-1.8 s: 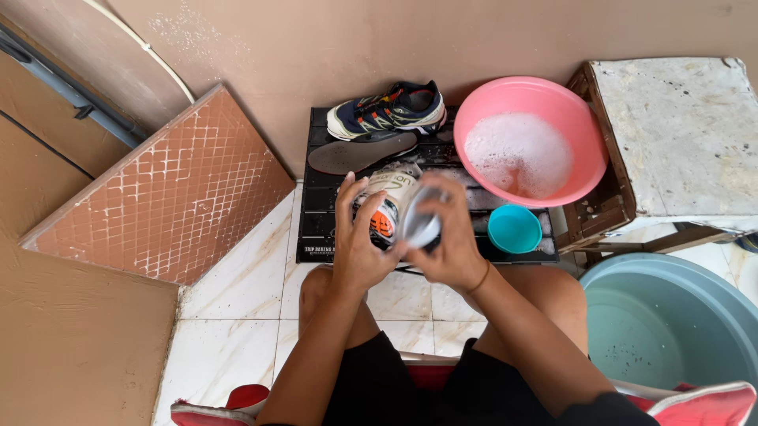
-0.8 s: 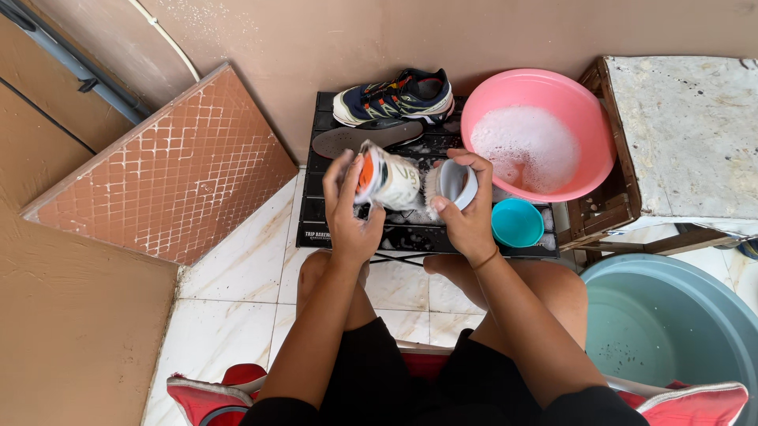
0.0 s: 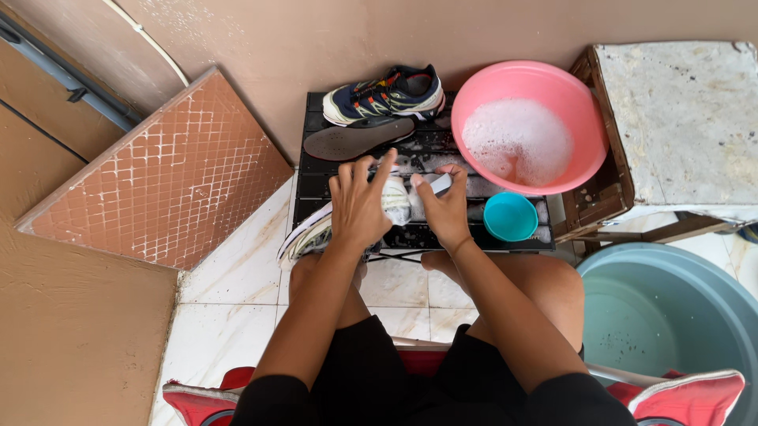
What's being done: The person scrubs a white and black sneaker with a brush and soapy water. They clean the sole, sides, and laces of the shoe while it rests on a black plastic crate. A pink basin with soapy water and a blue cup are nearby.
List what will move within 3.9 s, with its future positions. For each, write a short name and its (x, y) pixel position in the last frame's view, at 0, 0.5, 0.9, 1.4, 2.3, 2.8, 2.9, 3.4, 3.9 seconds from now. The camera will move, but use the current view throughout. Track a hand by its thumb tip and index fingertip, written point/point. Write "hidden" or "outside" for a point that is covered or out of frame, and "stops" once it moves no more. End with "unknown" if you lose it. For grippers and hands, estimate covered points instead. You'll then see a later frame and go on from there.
white scrub brush: (432, 188) (419, 200) (410, 204) (412, 199) (411, 205) (409, 207) (410, 204) (407, 208) (411, 214)
left hand: (372, 207)/(394, 153) (394, 233)/(403, 178) (395, 236)/(406, 177) (392, 236)/(403, 170) (395, 235)/(404, 172) (397, 235)/(404, 175) (395, 234)/(403, 173) (393, 230)/(405, 176) (387, 230)/(405, 176)
right hand: (418, 178)/(442, 171) (402, 200)/(418, 186) (391, 205)/(405, 195) (397, 202)/(415, 197) (394, 208)/(413, 203) (389, 212)/(410, 206) (394, 211)/(412, 205) (390, 217)/(408, 208) (391, 220)/(411, 214)

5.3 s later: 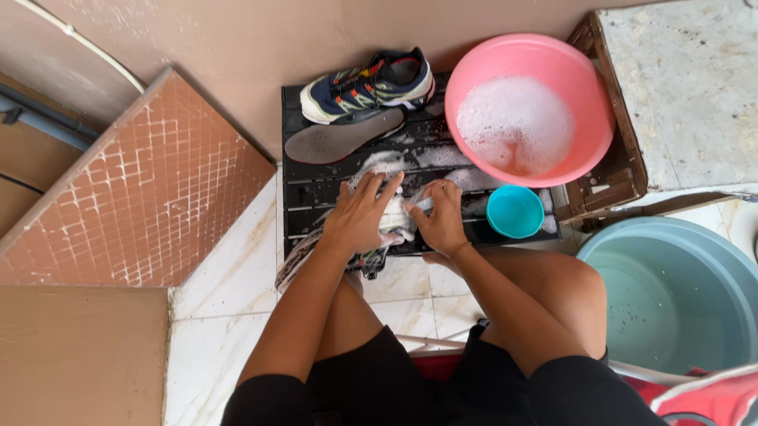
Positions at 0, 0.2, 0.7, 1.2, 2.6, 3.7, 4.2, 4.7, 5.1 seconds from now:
white scrub brush: (422, 204) (412, 208) (402, 216) (418, 193) (398, 219) (405, 214) (402, 219) (395, 223) (414, 199)
left hand: (395, 236)/(402, 176) (395, 238)/(401, 175) (382, 255)/(383, 182) (374, 256)/(385, 181) (379, 254)/(382, 182) (373, 248)/(386, 180) (381, 254)/(383, 183) stops
right hand: (408, 203)/(424, 203) (393, 215)/(412, 207) (383, 223)/(406, 206) (407, 195)/(426, 189) (379, 235)/(398, 215) (389, 223)/(407, 210) (382, 231)/(403, 214) (378, 240)/(397, 221) (402, 204)/(420, 195)

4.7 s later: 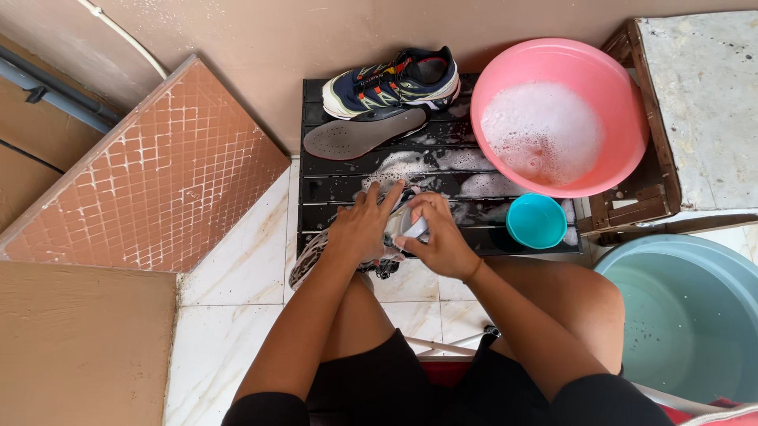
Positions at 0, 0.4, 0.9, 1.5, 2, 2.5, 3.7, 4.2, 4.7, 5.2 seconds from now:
white scrub brush: (412, 226) (433, 202) (435, 203) (427, 207) (429, 196) (425, 201) (427, 213) (428, 204) (430, 214) (420, 220)
right hand: (394, 242)/(414, 223) (420, 206)/(439, 198) (424, 208)/(442, 200) (415, 214)/(432, 205) (415, 204)/(432, 193) (410, 206)/(423, 200) (412, 219)/(427, 213) (416, 207)/(431, 201) (414, 221)/(428, 214) (406, 226)/(422, 217)

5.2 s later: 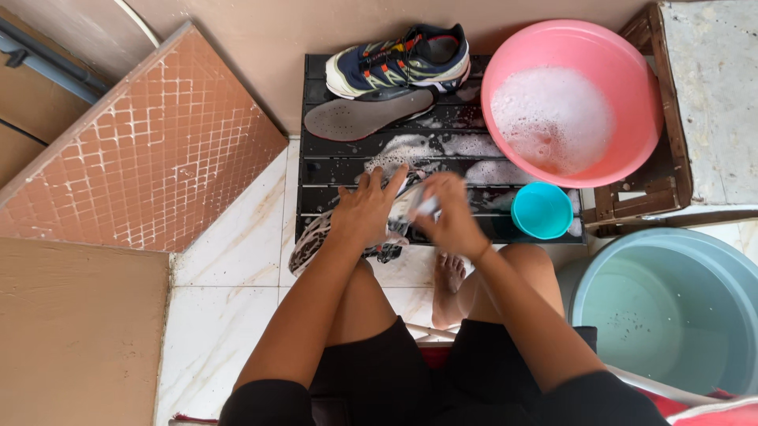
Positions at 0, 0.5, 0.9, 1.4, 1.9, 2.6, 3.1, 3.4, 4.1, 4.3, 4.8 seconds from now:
soapy white and black sneaker: (359, 221) (359, 220) (360, 221) (359, 221) (368, 221) (380, 206) (378, 209) (387, 210) (387, 197) (395, 197) (404, 213)
white scrub brush: (424, 206) (423, 208) (435, 200) (436, 186) (434, 178) (447, 172) (445, 175) (448, 180) (453, 163) (453, 158) (454, 168)
left hand: (389, 239)/(407, 166) (397, 242)/(405, 168) (396, 242)/(405, 167) (395, 239)/(405, 168) (392, 240)/(406, 169) (381, 235)/(394, 167) (381, 240)/(395, 168) (381, 245)/(395, 176) (374, 209)/(405, 159) (379, 206)/(407, 154) (417, 232)/(407, 162)
right hand: (409, 212)/(426, 203) (405, 216)/(422, 205) (418, 206)/(436, 200) (421, 191)/(437, 183) (419, 182)/(435, 177) (437, 176)/(453, 168) (432, 177)/(451, 173) (433, 179)/(453, 177) (437, 163)/(460, 159) (436, 161)/(460, 153) (443, 175)/(461, 163)

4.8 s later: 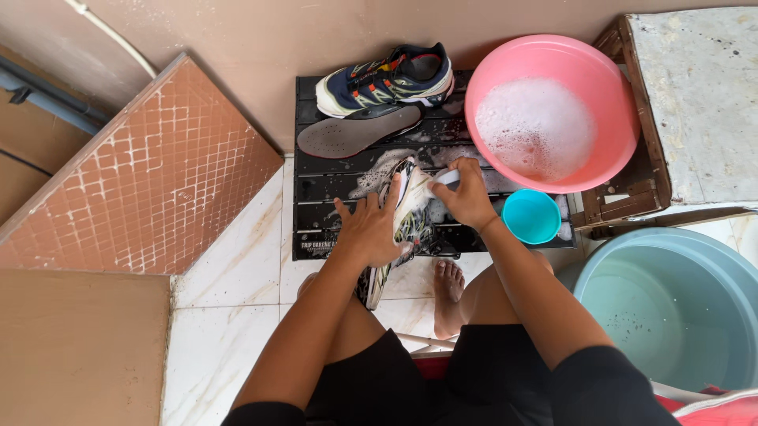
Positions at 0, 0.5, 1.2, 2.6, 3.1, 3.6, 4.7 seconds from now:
soapy white and black sneaker: (397, 225) (392, 226) (391, 227) (379, 217) (371, 201) (370, 182) (363, 185)
white scrub brush: (444, 179) (436, 172) (422, 196) (448, 168) (457, 173) (427, 229) (448, 187)
left hand: (410, 243)/(397, 175) (402, 251)/(394, 171) (403, 252)/(396, 172) (361, 239)/(367, 191) (341, 193)/(350, 188) (341, 191)/(357, 176) (341, 202)/(354, 182)
right hand: (433, 185)/(451, 173) (422, 179)/(440, 164) (403, 208)/(415, 193) (433, 166)/(450, 164) (469, 151)/(474, 163) (427, 225)/(409, 202) (450, 172)/(451, 165)

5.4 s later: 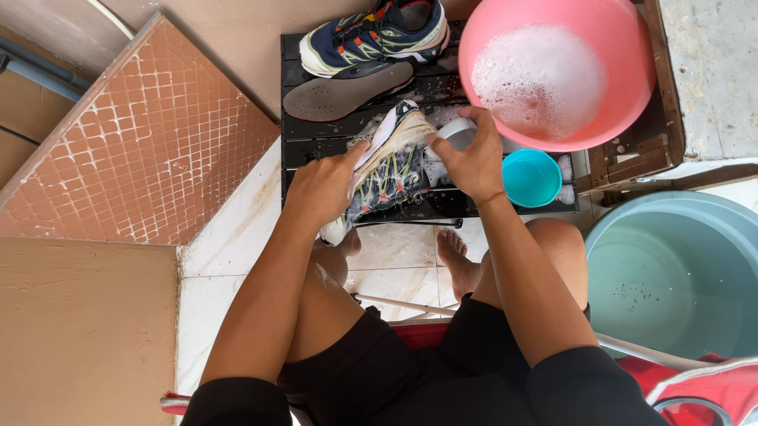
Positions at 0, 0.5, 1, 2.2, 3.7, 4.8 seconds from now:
soapy white and black sneaker: (377, 173) (372, 179) (369, 184) (334, 182) (359, 179) (352, 171)
white scrub brush: (455, 137) (440, 142) (413, 158) (436, 148) (432, 150) (435, 157)
left hand: (350, 180)/(364, 146) (349, 186)/(358, 158) (357, 184)/(366, 162) (396, 205)/(402, 132) (387, 206)/(384, 196) (404, 202)/(399, 142)
right hand: (432, 141)/(462, 114) (423, 145)/(445, 134) (396, 167)/(408, 155) (444, 127)/(444, 136) (428, 134)/(435, 138) (428, 149)/(439, 144)

